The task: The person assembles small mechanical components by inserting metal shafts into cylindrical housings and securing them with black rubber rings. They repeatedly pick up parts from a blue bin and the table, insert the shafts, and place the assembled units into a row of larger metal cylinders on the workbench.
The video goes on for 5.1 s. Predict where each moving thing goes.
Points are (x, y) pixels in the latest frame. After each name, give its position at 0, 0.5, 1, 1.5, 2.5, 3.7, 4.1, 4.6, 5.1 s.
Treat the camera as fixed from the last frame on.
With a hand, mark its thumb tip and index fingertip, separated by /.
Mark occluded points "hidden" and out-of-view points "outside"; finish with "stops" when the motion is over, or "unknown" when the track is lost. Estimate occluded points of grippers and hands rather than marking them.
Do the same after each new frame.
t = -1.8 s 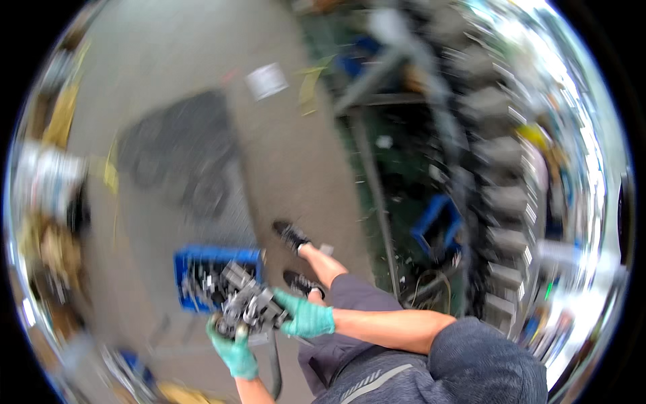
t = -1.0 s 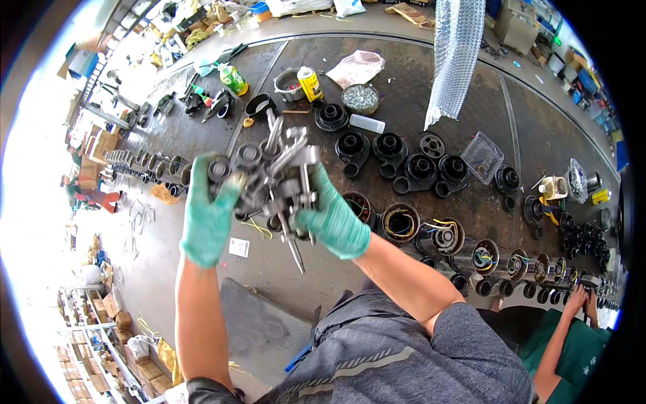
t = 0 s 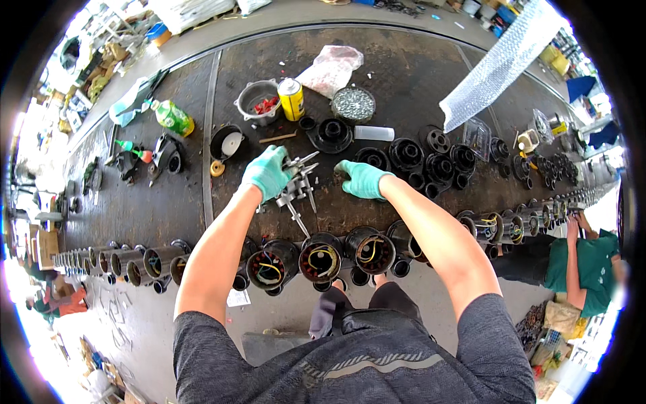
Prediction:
bunch of metal rotor shafts: (294, 185) (283, 167) stops
metal rotor shaft with bearings: hidden (435, 235) (517, 280) (523, 270) (534, 248) (474, 229) stops
metal rotor shaft with bearings: hidden hidden hidden hidden hidden hidden hidden (273, 199) (213, 108)
left hand: (292, 170)/(283, 158) (412, 254)/(466, 193) (463, 262)/(454, 220) (458, 263)/(458, 226) (460, 253)/(461, 226) (455, 261)/(461, 242) (440, 251)/(442, 229) (279, 187)/(277, 197) (230, 122)/(220, 115)
right hand: (345, 184)/(337, 167) (428, 261)/(431, 230) (506, 291)/(516, 280) (512, 279)/(521, 269) (519, 253)/(528, 242) (464, 227)/(470, 216) (467, 234)/(463, 214) (485, 258)/(488, 237) (480, 264)/(483, 247)

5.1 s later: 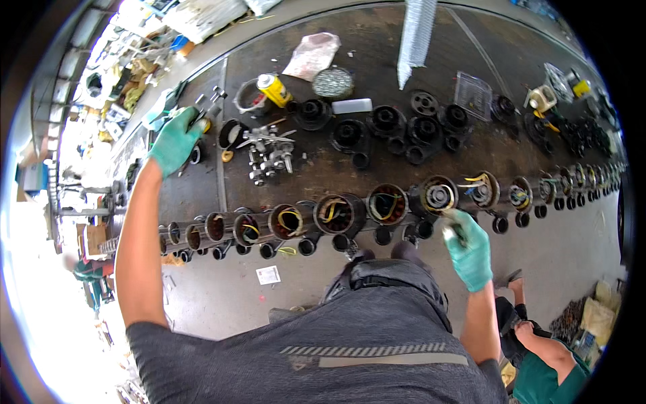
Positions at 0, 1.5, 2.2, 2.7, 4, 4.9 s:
metal rotor shaft with bearings: (199, 119) (477, 232) (462, 218) (452, 212) (389, 198) (392, 204)
left hand: (209, 126)/(205, 123) (375, 193)/(378, 187) (381, 214)/(383, 205) (389, 215)/(389, 206) (375, 225)/(378, 214) (383, 222)/(385, 212)
right hand: (448, 231)/(448, 211) (479, 235)/(483, 221) (466, 221)/(470, 207) (455, 216)/(460, 201) (386, 198)/(390, 191) (395, 199)/(401, 188)

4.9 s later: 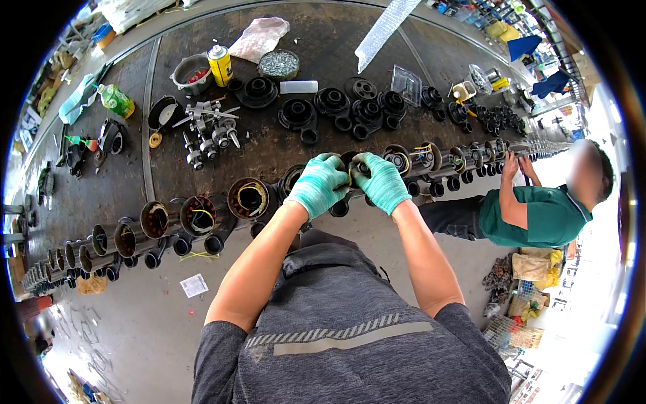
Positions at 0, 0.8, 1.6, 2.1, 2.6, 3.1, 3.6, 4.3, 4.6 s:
metal rotor shaft with bearings: hidden hidden hidden (196, 142) (184, 101) (336, 167) (395, 190) (325, 182) (311, 182)
left hand: (344, 191)/(345, 181) (339, 193)/(341, 183) (269, 154)/(268, 135) (198, 173)/(200, 152) (193, 117)/(188, 98) (338, 189)/(349, 140) (302, 215)/(289, 192) (288, 193)/(284, 187) (286, 189)/(284, 179)
right hand: (353, 168)/(356, 159) (350, 181)/(347, 166) (375, 188)/(375, 165) (355, 244)/(356, 224) (335, 219)/(336, 200) (346, 175)/(355, 160) (405, 198)/(410, 187) (318, 184)/(324, 178) (304, 186)/(311, 177)

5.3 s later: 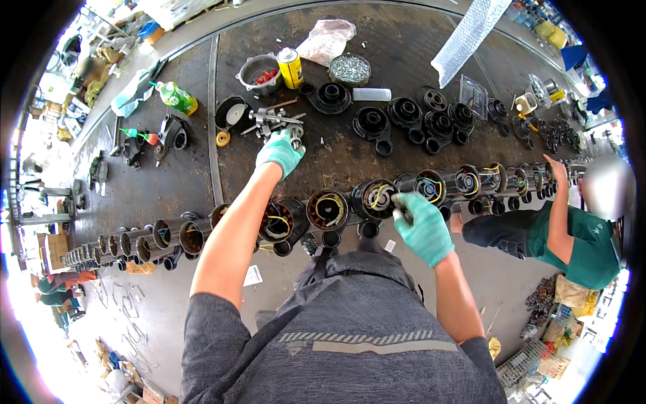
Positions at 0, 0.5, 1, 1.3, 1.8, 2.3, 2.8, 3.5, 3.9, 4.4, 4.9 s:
bunch of metal rotor shafts: (276, 124) (276, 124) (276, 124) (277, 129) (281, 141) (257, 145) (271, 135) stops
metal rotor shaft with bearings: hidden hidden hidden (264, 126) (212, 146) (188, 143) (314, 183) (388, 225) (338, 210) (337, 202) (336, 202)
left hand: (307, 150)/(291, 135) (277, 142)/(275, 142) (248, 138)/(249, 140) (268, 131)/(272, 135) (198, 167)/(203, 166) (177, 178)/(187, 166) (279, 225)/(288, 190) (315, 193)/(316, 188) (308, 192)/(311, 184) (319, 189)/(322, 179) (321, 188)/(324, 180)
right hand: (398, 214)/(396, 201) (408, 252)/(407, 241) (366, 216)/(359, 203) (315, 116)/(309, 124) (287, 122)/(283, 119) (242, 136)/(246, 134) (308, 173)/(311, 166) (393, 232)/(397, 218) (335, 215)/(337, 202) (329, 202)/(336, 192) (329, 213)/(330, 198)

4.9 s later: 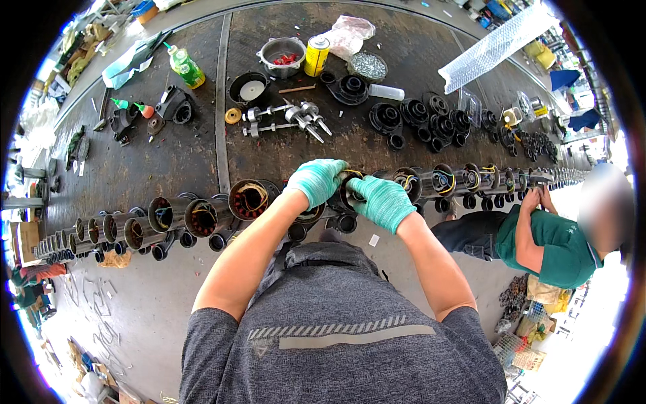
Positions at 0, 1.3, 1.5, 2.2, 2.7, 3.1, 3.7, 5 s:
metal rotor shaft with bearings: hidden (256, 116) (262, 120) (313, 133) (336, 169) (363, 239) (418, 220) (378, 206)
metal rotor shaft with bearings: hidden (258, 128) (263, 131) (300, 114) (304, 171) (290, 209) (194, 214) (192, 224)
left hand: (344, 174)/(344, 167) (273, 142)/(273, 122) (275, 138)/(271, 128) (301, 88)/(298, 106) (294, 133)/(300, 150) (254, 155)/(276, 175) (215, 214)/(209, 198) (294, 207)/(300, 203)
right hand: (353, 198)/(353, 184) (325, 195)/(337, 167) (325, 194)/(337, 167) (352, 148)/(323, 139) (333, 201)/(333, 157) (377, 290)/(370, 209) (417, 236)/(418, 202) (387, 222)/(391, 208)

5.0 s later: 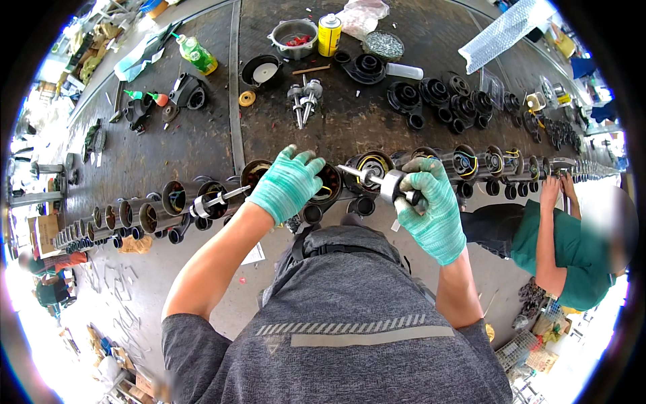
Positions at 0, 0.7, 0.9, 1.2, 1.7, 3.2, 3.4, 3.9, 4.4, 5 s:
metal rotor shaft with bearings: (393, 186) (324, 178) (318, 181) (317, 182) hidden (311, 183) stops
metal rotor shaft with bearings: (205, 206) (205, 206) (205, 206) (205, 206) (208, 206) (343, 192) (321, 178) (263, 169) (261, 183) (257, 184)
left hand: (307, 188)/(314, 184) (301, 204)/(308, 195) (302, 206)/(311, 196) (304, 206)/(312, 196) (274, 239)/(281, 221) (278, 202)/(267, 186) (270, 206)/(261, 192) (270, 227)/(273, 210) (274, 236)/(279, 217) (235, 236)/(232, 219)
right hand: (402, 203)/(406, 188) (327, 187)/(322, 171) (325, 189)/(320, 176) (327, 194)/(319, 175) (219, 213)/(215, 195) (327, 213)/(334, 180) (310, 195)/(318, 158) (266, 178)/(266, 152) (273, 192)/(272, 171) (312, 93)/(319, 103)

